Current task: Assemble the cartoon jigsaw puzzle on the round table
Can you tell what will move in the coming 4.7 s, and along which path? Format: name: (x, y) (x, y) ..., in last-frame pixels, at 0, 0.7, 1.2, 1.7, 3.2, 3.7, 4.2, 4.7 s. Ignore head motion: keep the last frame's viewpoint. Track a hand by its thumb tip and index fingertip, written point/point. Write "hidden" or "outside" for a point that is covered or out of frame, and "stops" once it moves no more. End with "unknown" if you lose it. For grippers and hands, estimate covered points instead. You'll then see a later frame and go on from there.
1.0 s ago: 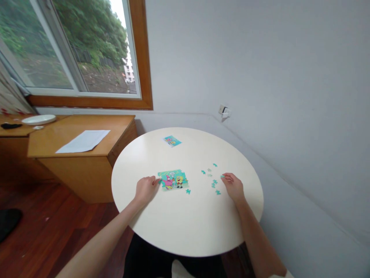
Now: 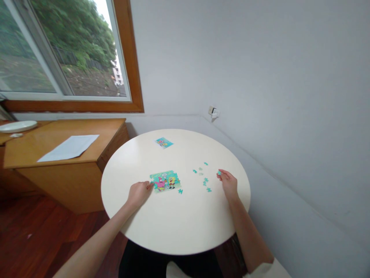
small turquoise jigsaw piece: (219, 173) (217, 174) (216, 174) (200, 167) (151, 178) (150, 179) stops
left hand: (151, 184)/(148, 192) (153, 183)/(148, 192) (151, 186)/(149, 192) (151, 186)/(151, 189) (147, 179)/(146, 183) (149, 182)/(148, 182) (146, 180)/(150, 180) (143, 180)/(148, 178)
right hand: (220, 171)/(218, 171) (215, 173)/(217, 172) (216, 171)/(217, 172) (199, 166)/(199, 167) (154, 179)/(153, 178) (149, 182)/(149, 180) (180, 165)/(181, 166) (186, 169)/(187, 170)

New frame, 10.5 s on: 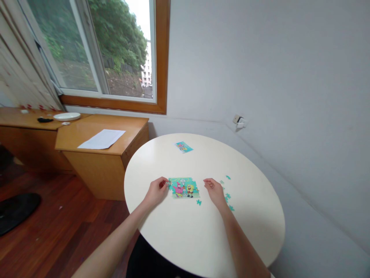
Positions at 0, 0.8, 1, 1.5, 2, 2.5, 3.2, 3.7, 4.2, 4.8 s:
partly assembled cartoon jigsaw puzzle: (184, 188) (184, 188) (184, 188) (185, 192) (187, 200) (187, 203) stops
small turquoise jigsaw piece: (168, 183) (169, 182) (169, 181) (169, 188) (173, 198) (174, 202) (174, 201) stops
small turquoise jigsaw piece: (199, 202) (199, 202) (199, 202) hidden hidden hidden hidden hidden (221, 212) hidden
left hand: (167, 184)/(169, 184) (166, 184)/(168, 183) (165, 185)/(170, 181) (167, 188)/(169, 186) (171, 200)/(172, 199) (174, 203)/(174, 202) (174, 201)/(173, 199) (172, 199)/(174, 196) (171, 198)/(172, 196) (172, 199)/(171, 197)
right hand: (205, 183)/(203, 182) (200, 184)/(197, 183) (197, 188)/(193, 181) (197, 203)/(194, 192) (198, 213)/(196, 201) (200, 210)/(197, 201) (198, 217)/(199, 202) (202, 220)/(206, 210) (225, 207)/(223, 202) (225, 207)/(220, 205)

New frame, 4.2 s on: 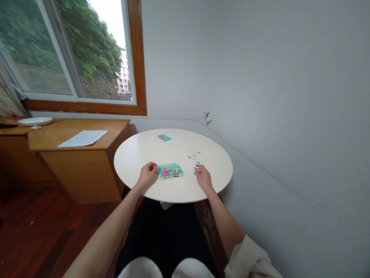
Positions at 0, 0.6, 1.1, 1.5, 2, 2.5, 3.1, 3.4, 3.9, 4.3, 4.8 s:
small turquoise jigsaw piece: (158, 168) (158, 168) (163, 164) (172, 160) (181, 159) (181, 162) (184, 159) (184, 159) (178, 156) (178, 154) (182, 149)
left hand: (157, 168)/(158, 167) (157, 167)/(156, 167) (164, 164)/(162, 164) (172, 159)/(171, 159) (160, 162)/(155, 158) (156, 164)/(152, 159) (157, 164)/(153, 159) (157, 164)/(153, 157) (157, 162)/(153, 157) (160, 159)/(156, 155) (165, 153)/(162, 150)
right hand: (196, 168)/(196, 167) (196, 168)/(194, 169) (184, 161)/(181, 161) (170, 159)/(171, 161) (180, 159)/(179, 159) (180, 162)/(178, 162) (184, 158)/(182, 157) (184, 157)/(182, 157) (179, 155)/(177, 155) (179, 154)/(177, 153) (182, 148)/(181, 148)

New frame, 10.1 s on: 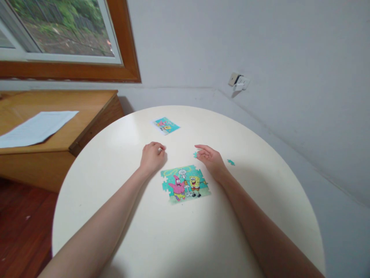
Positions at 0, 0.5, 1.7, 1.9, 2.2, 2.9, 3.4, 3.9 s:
small turquoise jigsaw piece: (196, 154) (195, 155) (196, 153) (196, 152) (196, 152) (197, 156) (197, 162) (197, 163)
right hand: (195, 155)/(194, 150) (194, 156)/(192, 153) (193, 156)/(194, 151) (193, 156)/(194, 151) (193, 156)/(195, 151) (194, 155)/(193, 153) (194, 159)/(191, 160) (194, 159)/(191, 158)

